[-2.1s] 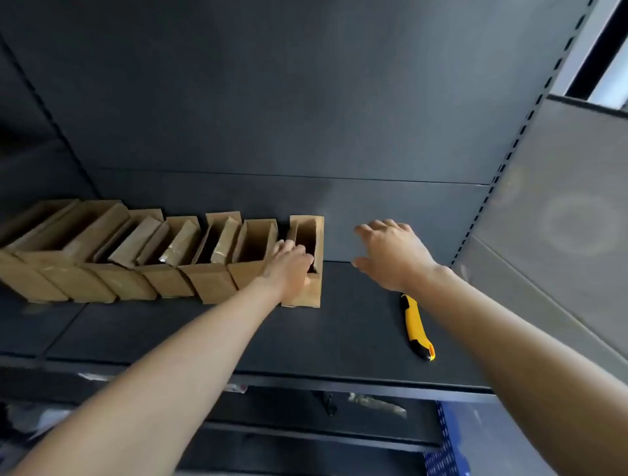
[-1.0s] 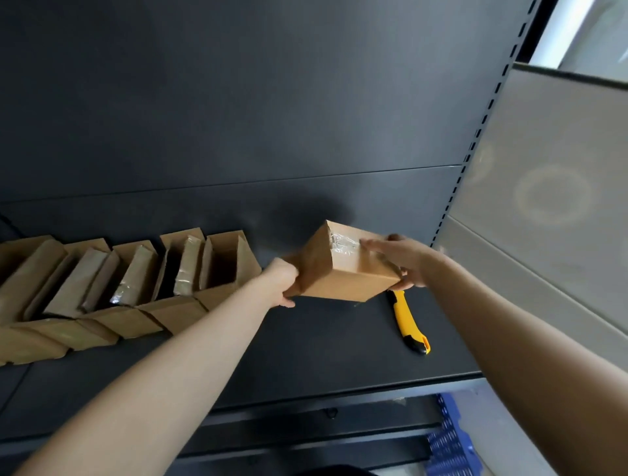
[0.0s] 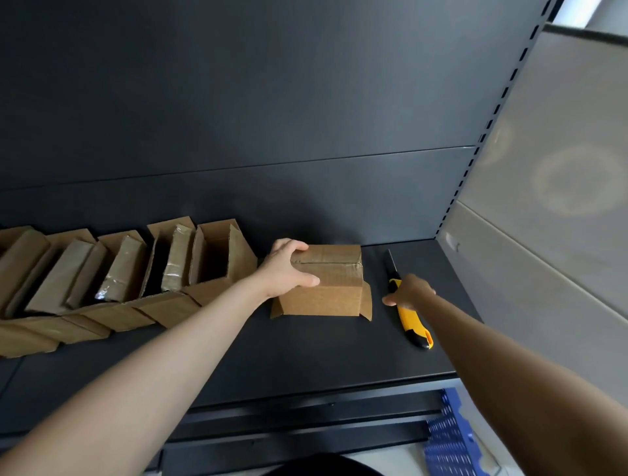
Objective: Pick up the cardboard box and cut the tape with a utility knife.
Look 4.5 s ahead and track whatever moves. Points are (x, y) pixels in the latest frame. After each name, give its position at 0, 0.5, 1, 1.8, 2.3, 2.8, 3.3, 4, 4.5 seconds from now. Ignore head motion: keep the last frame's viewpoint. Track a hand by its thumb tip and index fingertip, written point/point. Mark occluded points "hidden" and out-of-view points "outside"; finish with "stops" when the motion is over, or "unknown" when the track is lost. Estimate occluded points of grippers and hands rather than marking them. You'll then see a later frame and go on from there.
small cardboard box: (324, 282) (327, 291) (324, 295) (324, 295) (327, 295) (329, 296) (331, 295) (334, 318) (335, 326)
yellow and black utility knife: (407, 309) (414, 278) (355, 264) (371, 236) (462, 261) (435, 315) (405, 296) (385, 323) (394, 331)
left hand: (318, 279)/(309, 244) (319, 299)/(307, 245) (313, 299)/(289, 240) (316, 301)/(303, 242) (317, 298)/(314, 254) (336, 304)/(337, 256) (326, 294)/(347, 265) (347, 290)/(296, 259) (374, 331)/(315, 262)
right hand: (385, 302)/(406, 289) (387, 261)/(393, 262) (346, 261)/(350, 274) (341, 256)/(347, 260) (442, 254)/(447, 266) (406, 284)/(416, 312) (375, 267)/(381, 272) (354, 280)/(356, 302) (371, 291)/(375, 305)

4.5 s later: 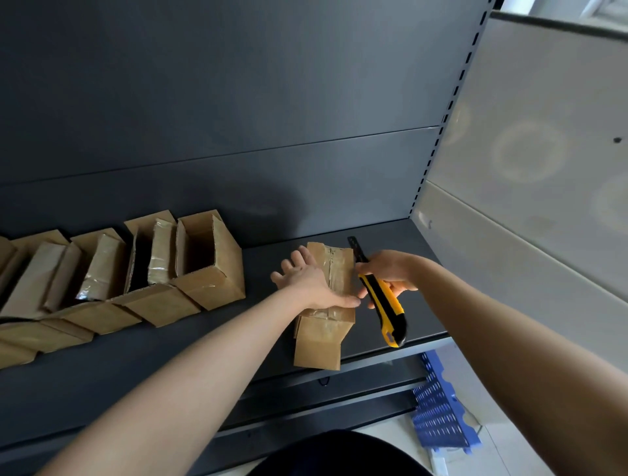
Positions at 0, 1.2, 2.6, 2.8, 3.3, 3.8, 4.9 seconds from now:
small cardboard box: (325, 302) (324, 287) (326, 283) (325, 282) (321, 281) (316, 275) (310, 275)
yellow and black utility knife: (381, 297) (383, 214) (407, 281) (406, 277) (401, 278) (411, 284) (373, 274)
left hand: (362, 301)/(301, 244) (316, 301)/(308, 250) (321, 292)/(325, 265) (326, 295)/(331, 263) (331, 285)/(328, 263) (323, 280)/(322, 258) (286, 246)/(268, 245)
right hand: (356, 267)/(361, 280) (354, 244)/(352, 241) (385, 262)/(394, 282) (386, 263)/(399, 282) (379, 264)/(395, 281) (390, 274)/(406, 289) (341, 262)/(350, 263)

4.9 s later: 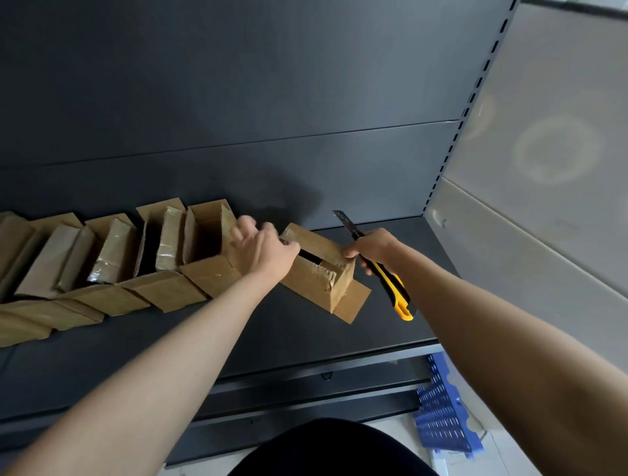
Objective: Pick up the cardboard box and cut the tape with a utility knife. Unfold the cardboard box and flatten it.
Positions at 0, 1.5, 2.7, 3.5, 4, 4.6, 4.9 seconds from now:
small cardboard box: (316, 270) (304, 299) (294, 278) (290, 286) (291, 290) (297, 284) (293, 283)
yellow and black utility knife: (381, 272) (370, 273) (376, 251) (375, 260) (383, 274) (418, 290) (403, 294)
left hand: (293, 239)/(275, 237) (298, 228)/(301, 228) (313, 286)/(314, 258) (309, 275)/(311, 277) (308, 281)/(313, 283) (309, 284)/(308, 278) (312, 283)/(308, 265)
right hand: (348, 258)/(357, 259) (325, 253)/(334, 256) (358, 247)/(365, 260) (358, 255)/(369, 267) (359, 268)/(376, 279) (390, 266)/(396, 272) (383, 272)/(391, 263)

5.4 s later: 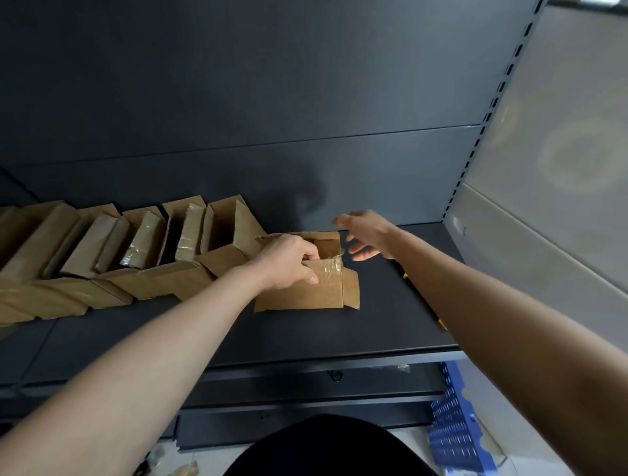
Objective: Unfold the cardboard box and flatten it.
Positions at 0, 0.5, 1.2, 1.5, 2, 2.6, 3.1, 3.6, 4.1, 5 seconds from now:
small cardboard box: (306, 274) (316, 253) (318, 250) (329, 250) (335, 242) (330, 255) (345, 243) (339, 259) (325, 248) (342, 296)
left hand: (320, 276)/(314, 273) (324, 270)/(325, 261) (303, 248)/(269, 224) (283, 234)/(286, 229) (288, 237)/(291, 224) (287, 238)/(274, 234) (317, 261)/(327, 256) (280, 256)/(286, 231) (306, 266)/(288, 250) (313, 250)/(292, 248)
right hand: (334, 218)/(337, 226) (314, 240)/(353, 223) (364, 244)/(344, 226) (376, 263)/(348, 237) (368, 216)/(373, 236) (377, 247)/(387, 243) (385, 184)/(373, 221) (376, 244)/(377, 238) (378, 223)/(372, 255) (365, 255)/(372, 252)

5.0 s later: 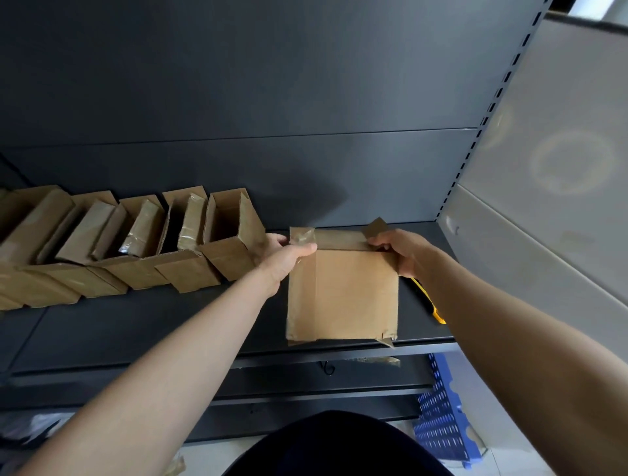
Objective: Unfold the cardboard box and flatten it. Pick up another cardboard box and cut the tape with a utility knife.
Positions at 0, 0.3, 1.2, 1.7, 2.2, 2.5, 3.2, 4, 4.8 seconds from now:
small cardboard box: (342, 288) (340, 284) (314, 292) (317, 294) (317, 294) (317, 294) (258, 273) stops
yellow and black utility knife: (426, 296) (426, 296) (426, 296) (426, 296) (426, 296) (426, 296) (426, 296) (425, 288) (447, 254)
small cardboard box: (234, 234) (234, 234) (233, 229) (241, 230) (308, 201) (380, 224) (368, 251) (359, 266) (360, 263)
left hand: (316, 242)/(293, 241) (305, 251)/(304, 250) (249, 233)/(233, 218) (237, 214)/(236, 220) (266, 196)/(270, 197) (332, 234)/(324, 228) (304, 281)/(311, 261) (344, 277)/(347, 222) (357, 269)/(339, 203)
right hand: (366, 249)/(373, 246) (360, 230)/(358, 241) (345, 266)/(347, 269) (323, 235)/(327, 232) (339, 171)/(329, 198) (385, 206)/(413, 209) (346, 239)/(387, 193) (412, 278)/(419, 272) (409, 251)/(409, 231)

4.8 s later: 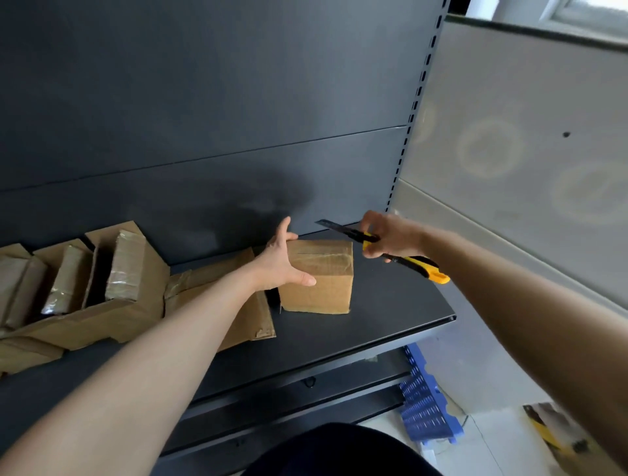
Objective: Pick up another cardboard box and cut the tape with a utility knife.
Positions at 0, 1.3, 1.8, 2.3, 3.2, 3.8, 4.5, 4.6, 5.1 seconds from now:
yellow and black utility knife: (397, 255) (380, 212) (392, 215) (406, 226) (387, 274) (405, 244) (402, 215) (399, 214) (464, 219)
small cardboard box: (318, 276) (316, 277) (316, 276) (317, 278) (327, 277) (337, 272) (338, 275) (336, 277) (330, 274)
left hand: (317, 282)/(288, 217) (312, 280)/(299, 226) (313, 280)/(302, 227) (311, 283)/(301, 231) (298, 247)/(292, 221) (323, 292)/(311, 234) (315, 295)/(319, 242) (314, 294)/(319, 242) (302, 293)/(312, 239)
right hand: (364, 254)/(360, 234) (334, 233)/(335, 237) (350, 234)/(352, 239) (363, 241)/(358, 245) (362, 240)/(359, 248) (364, 241)/(363, 249) (365, 238)/(360, 244) (362, 238)/(357, 244) (418, 243)/(410, 246)

